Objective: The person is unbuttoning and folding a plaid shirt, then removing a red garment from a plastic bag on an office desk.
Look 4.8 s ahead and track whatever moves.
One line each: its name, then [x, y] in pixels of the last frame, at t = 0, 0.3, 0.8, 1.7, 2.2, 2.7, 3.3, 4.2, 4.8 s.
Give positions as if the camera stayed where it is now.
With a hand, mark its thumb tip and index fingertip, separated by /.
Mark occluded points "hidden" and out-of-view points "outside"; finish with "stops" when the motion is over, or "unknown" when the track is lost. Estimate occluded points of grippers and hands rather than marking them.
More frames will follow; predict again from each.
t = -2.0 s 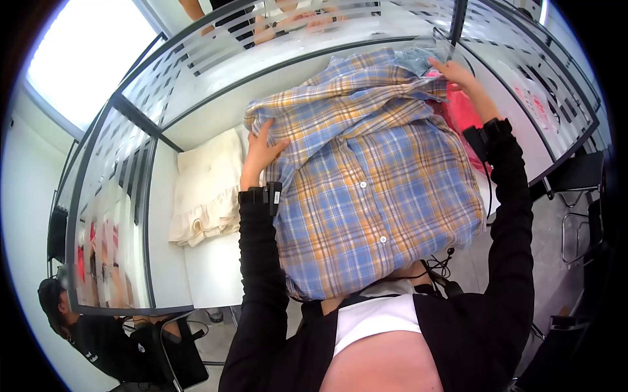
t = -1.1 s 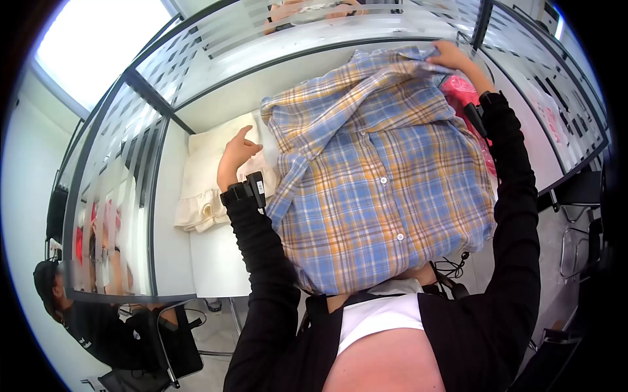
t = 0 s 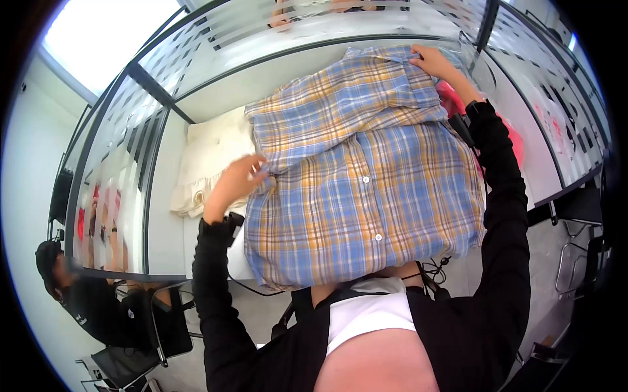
blue and orange plaid shirt: [363, 169] [359, 167] [360, 167] [353, 182] [359, 192] stops
left hand: [262, 172]/[261, 160] [247, 117]/[247, 105] [262, 107]/[254, 109] [231, 198]/[231, 186] [284, 231]/[270, 206] [282, 237]/[280, 229] [290, 228]/[271, 204] [302, 249]/[306, 225] [269, 218]/[282, 200]
right hand: [409, 60]/[412, 52] [409, 57]/[415, 53] [405, 57]/[407, 54] [464, 133]/[457, 123] [438, 196]/[437, 174] [433, 203]/[436, 197] [421, 198]/[429, 174] [429, 210]/[430, 185] [431, 172]/[423, 162]

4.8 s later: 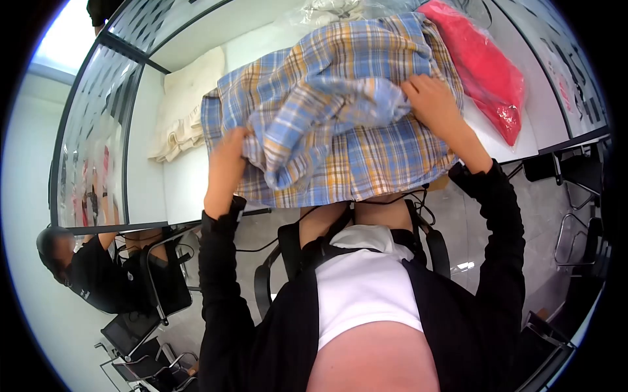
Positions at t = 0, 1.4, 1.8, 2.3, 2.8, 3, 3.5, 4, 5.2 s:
blue and orange plaid shirt: [332, 116] [337, 115] [329, 94] [331, 99] [327, 101] [329, 102] [320, 129] [362, 122] [300, 135]
left hand: [235, 153]/[246, 132] [215, 86]/[214, 72] [224, 101]/[213, 86] [253, 181]/[244, 149] [224, 136]/[202, 110] [223, 150]/[212, 116] [214, 131]/[207, 107] [385, 60]/[406, 48] [307, 214]/[291, 160]
right hand: [418, 98]/[407, 86] [424, 31]/[416, 21] [429, 38]/[429, 19] [427, 149]/[425, 112] [408, 136]/[405, 102] [385, 147]/[384, 118] [384, 201]/[372, 169] [421, 177]/[416, 168] [332, 58]/[329, 52]

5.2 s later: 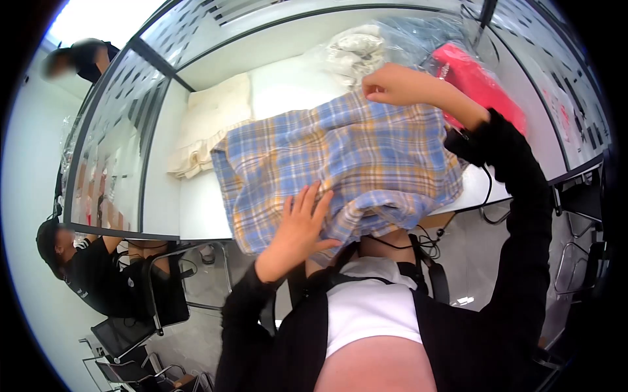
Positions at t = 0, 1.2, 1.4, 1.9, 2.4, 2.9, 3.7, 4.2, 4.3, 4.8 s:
blue and orange plaid shirt: [339, 169] [326, 167] [332, 164] [330, 169] [317, 162] [246, 139] [334, 140] [401, 137] [408, 141] [427, 124]
left hand: [337, 241]/[327, 191] [248, 224]/[223, 216] [244, 214]/[236, 211] [228, 205]/[245, 196] [240, 195]/[261, 188] [443, 149]/[421, 121] [366, 239]/[358, 185] [352, 216]/[368, 184] [356, 217]/[364, 183] [347, 218]/[353, 179]
right hand: [372, 101]/[368, 95] [327, 103]/[328, 103] [330, 104]/[329, 103] [326, 113]/[325, 109] [369, 232]/[341, 214] [419, 208]/[410, 188] [441, 194]/[429, 163] [445, 209]/[437, 168] [447, 204]/[441, 171] [451, 193]/[450, 173]

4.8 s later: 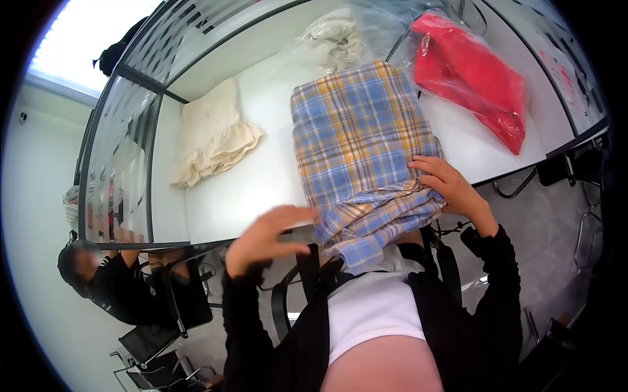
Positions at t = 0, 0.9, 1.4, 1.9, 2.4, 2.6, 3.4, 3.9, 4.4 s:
blue and orange plaid shirt: [365, 157] [380, 152] [366, 155] [353, 169] [347, 186] [345, 188] [64, 192] hidden hidden
left hand: [308, 240]/[312, 202] [308, 109]/[301, 88] [323, 215]/[347, 191] [313, 160]/[311, 155] [312, 187]/[309, 171] [314, 199]/[316, 177] [218, 97]/[227, 94] [322, 91]/[327, 92] [321, 90]/[327, 92]
right hand: [428, 200]/[423, 183] [431, 196]/[423, 190] [437, 196]/[416, 171] [410, 143]/[417, 123] [390, 169]/[389, 135] [388, 161]/[378, 131] [383, 117]/[380, 121] [422, 84]/[423, 62] [428, 44]/[424, 44]

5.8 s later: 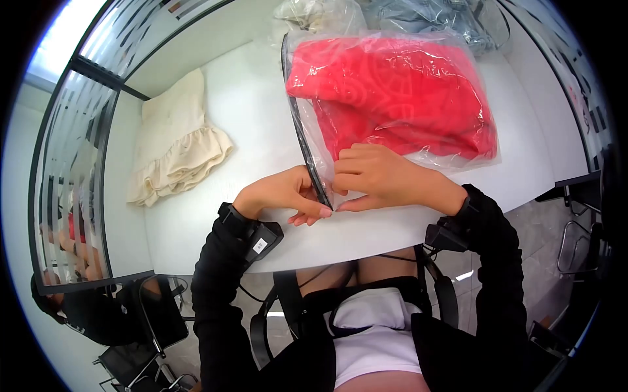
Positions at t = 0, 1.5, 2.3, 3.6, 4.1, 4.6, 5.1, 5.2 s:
red garment: [392, 96] [371, 133] [373, 136] [286, 139] [299, 113] [295, 124] [286, 153] [284, 153]
clear plastic bag with black zipper: [388, 103] [356, 156] [359, 158] [434, 96] [460, 109] [477, 70] [481, 91] [481, 91]
left hand: [335, 209]/[321, 217] [216, 110]/[226, 125] [251, 151]/[262, 158] [191, 146]/[196, 123] [207, 120]/[180, 103] [193, 135]/[196, 120] [189, 122]/[192, 110] [200, 121]/[190, 107]
right hand: [347, 204]/[346, 191] [439, 69]/[434, 64] [444, 62]/[444, 71] [519, 70]/[518, 72] [483, 68]/[489, 53] [460, 82]/[464, 74] [382, 143]/[367, 100] [377, 148]/[359, 101]

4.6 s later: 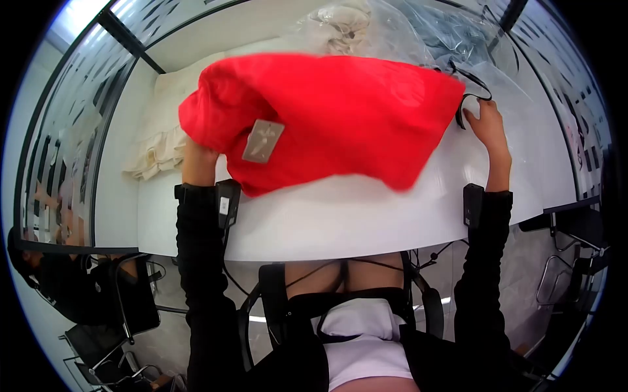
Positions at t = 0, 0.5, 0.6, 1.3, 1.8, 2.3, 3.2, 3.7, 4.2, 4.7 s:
red garment: [319, 118] [313, 139] [311, 139] [306, 142] [309, 141] [311, 141] [318, 141] [317, 144] [324, 143] [338, 137]
clear plastic bag with black zipper: [486, 98] [488, 117] stops
left hand: [213, 111]/[217, 99] [211, 98]/[214, 88] [224, 99]/[214, 83] [240, 115]/[238, 111] [236, 108]/[243, 105] [236, 108]/[243, 106] [237, 111]/[241, 110] [238, 112]/[242, 110] [196, 121]/[199, 106] [296, 143]/[302, 124]
right hand: [468, 107]/[473, 100] [399, 147]/[393, 105] [393, 151]/[385, 105] [406, 152]/[393, 117] [407, 162]/[387, 117] [412, 154]/[387, 119] [415, 122]/[411, 118] [415, 122]/[411, 121] [447, 118]/[440, 102] [441, 115]/[438, 96]

